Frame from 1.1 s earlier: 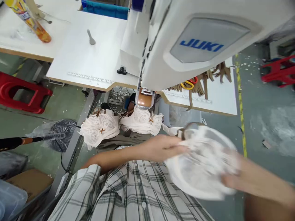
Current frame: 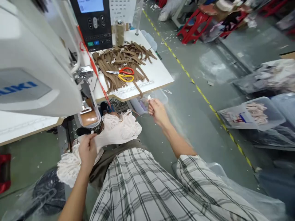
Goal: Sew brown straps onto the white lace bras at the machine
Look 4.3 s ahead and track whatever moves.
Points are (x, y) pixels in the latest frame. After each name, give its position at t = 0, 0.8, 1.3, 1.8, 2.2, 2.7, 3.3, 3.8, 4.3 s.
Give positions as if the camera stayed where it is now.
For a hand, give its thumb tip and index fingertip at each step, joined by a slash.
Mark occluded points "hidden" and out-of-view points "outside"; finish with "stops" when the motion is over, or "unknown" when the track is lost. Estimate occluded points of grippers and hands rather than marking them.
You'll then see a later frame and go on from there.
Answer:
white lace bra with brown straps: (118, 132) (111, 143) (110, 135) (109, 130) (108, 130) (106, 136) (107, 133) (107, 139) (104, 134)
left hand: (93, 138)/(96, 135) (105, 142)/(109, 141) (103, 147)/(106, 146) (102, 140)/(104, 139) (100, 142)/(102, 141) (102, 144)/(103, 142) (102, 141)/(103, 137) (97, 136)/(98, 140) (81, 134)/(89, 127)
right hand: (151, 99)/(148, 102) (114, 136)/(114, 138) (110, 150)/(109, 154) (106, 145)/(103, 149) (104, 144)/(100, 148) (107, 135)/(109, 139) (108, 138)/(107, 143) (102, 133)/(105, 136) (92, 122)/(99, 122)

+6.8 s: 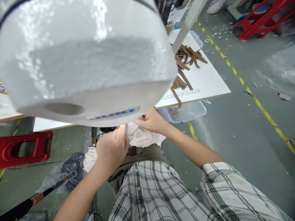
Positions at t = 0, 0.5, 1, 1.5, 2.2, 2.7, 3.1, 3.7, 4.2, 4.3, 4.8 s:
white lace bra with brown straps: (142, 135) (138, 135) (133, 172) (121, 163) (131, 159) (138, 152) (144, 148) (134, 157) (132, 158) stops
scissors with red and yellow handles: (165, 89) (165, 89) (165, 89) (165, 89) (165, 89) (165, 89) (159, 82) (151, 160) (142, 162) (145, 163) (137, 163)
left hand: (123, 133)/(124, 124) (119, 135)/(116, 131) (116, 155)/(121, 155) (98, 151)/(101, 149) (120, 148)/(123, 151) (125, 144)/(126, 150) (123, 144)/(124, 149) (119, 145)/(123, 148) (121, 147)/(122, 153) (120, 146)/(121, 152) (120, 145)/(122, 150)

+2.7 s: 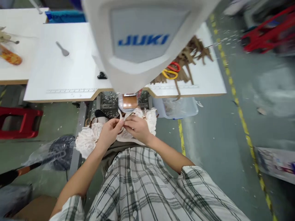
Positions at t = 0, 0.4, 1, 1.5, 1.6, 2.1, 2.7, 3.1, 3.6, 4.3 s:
white lace bra with brown straps: (134, 130) (140, 126) (131, 132) (128, 132) (128, 133) (128, 131) (128, 131) (132, 130) (136, 128) (141, 113)
scissors with red and yellow handles: (171, 71) (165, 67) (147, 134) (139, 135) (142, 136) (135, 134) (137, 133) (164, 88) (171, 70) (171, 70)
left hand: (123, 120)/(122, 127) (121, 119)/(121, 126) (118, 120)/(121, 124) (119, 122)/(119, 127) (118, 120)/(118, 127) (119, 119)/(120, 125) (116, 119)/(117, 124) (112, 120)/(115, 117) (131, 124)/(129, 128) (127, 111)/(129, 105)
right hand: (126, 124)/(122, 124) (170, 69)/(168, 61) (151, 138)/(150, 129) (141, 137)/(138, 129) (142, 139)/(140, 130) (136, 140)/(134, 129) (139, 135)/(136, 128) (161, 92)/(162, 86) (134, 146)/(130, 129) (137, 92)/(139, 92)

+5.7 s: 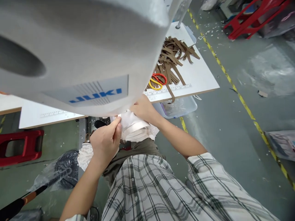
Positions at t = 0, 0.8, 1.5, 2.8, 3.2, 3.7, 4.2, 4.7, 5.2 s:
white lace bra with brown straps: (135, 125) (133, 126) (132, 125) (148, 179) (131, 140) (143, 157) (131, 158) (130, 147) (127, 150)
right hand: (123, 101)/(123, 102) (123, 102)/(123, 103) (124, 101)/(123, 102) (157, 137)/(157, 128) (163, 141)/(163, 141) (146, 156)/(145, 138) (144, 157)/(146, 158) (155, 137)/(155, 134) (128, 145)/(126, 142)

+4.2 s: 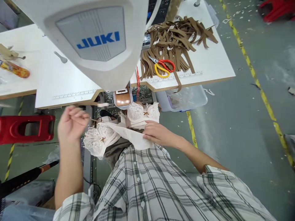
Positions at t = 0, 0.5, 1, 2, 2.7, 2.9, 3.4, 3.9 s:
white lace bra with brown straps: (131, 135) (131, 127) (128, 127) (127, 125) (128, 124) (120, 121) (126, 126) (124, 120)
left hand: (74, 106)/(73, 111) (49, 107)/(56, 109) (119, 122)/(120, 130) (127, 121)/(130, 120) (134, 137)/(133, 142) (121, 125)/(122, 123) (127, 121)/(127, 123) (131, 125)/(132, 120)
right hand: (144, 137)/(146, 139) (156, 121)/(157, 118) (129, 122)/(127, 121) (132, 122)/(133, 124) (139, 138)/(140, 136) (180, 106)/(189, 103) (135, 129)/(133, 127) (132, 123)/(134, 126)

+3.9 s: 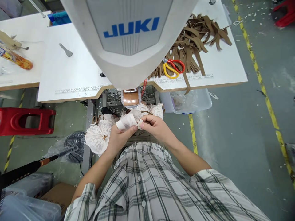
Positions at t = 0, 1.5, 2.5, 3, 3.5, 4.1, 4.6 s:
white lace bra with brown straps: (130, 120) (131, 119) (136, 116) (133, 117) (128, 121) (122, 105) (125, 107)
left hand: (138, 126)/(139, 120) (139, 123)/(140, 123) (142, 123)/(139, 126) (142, 119)/(139, 124) (90, 131)/(104, 102) (127, 119)/(132, 105) (134, 117)/(134, 101)
right hand: (139, 123)/(140, 127) (142, 124)/(141, 125) (145, 123)/(145, 124) (143, 121)/(147, 125) (139, 117)/(138, 117) (136, 99)/(142, 101) (140, 95)/(137, 97)

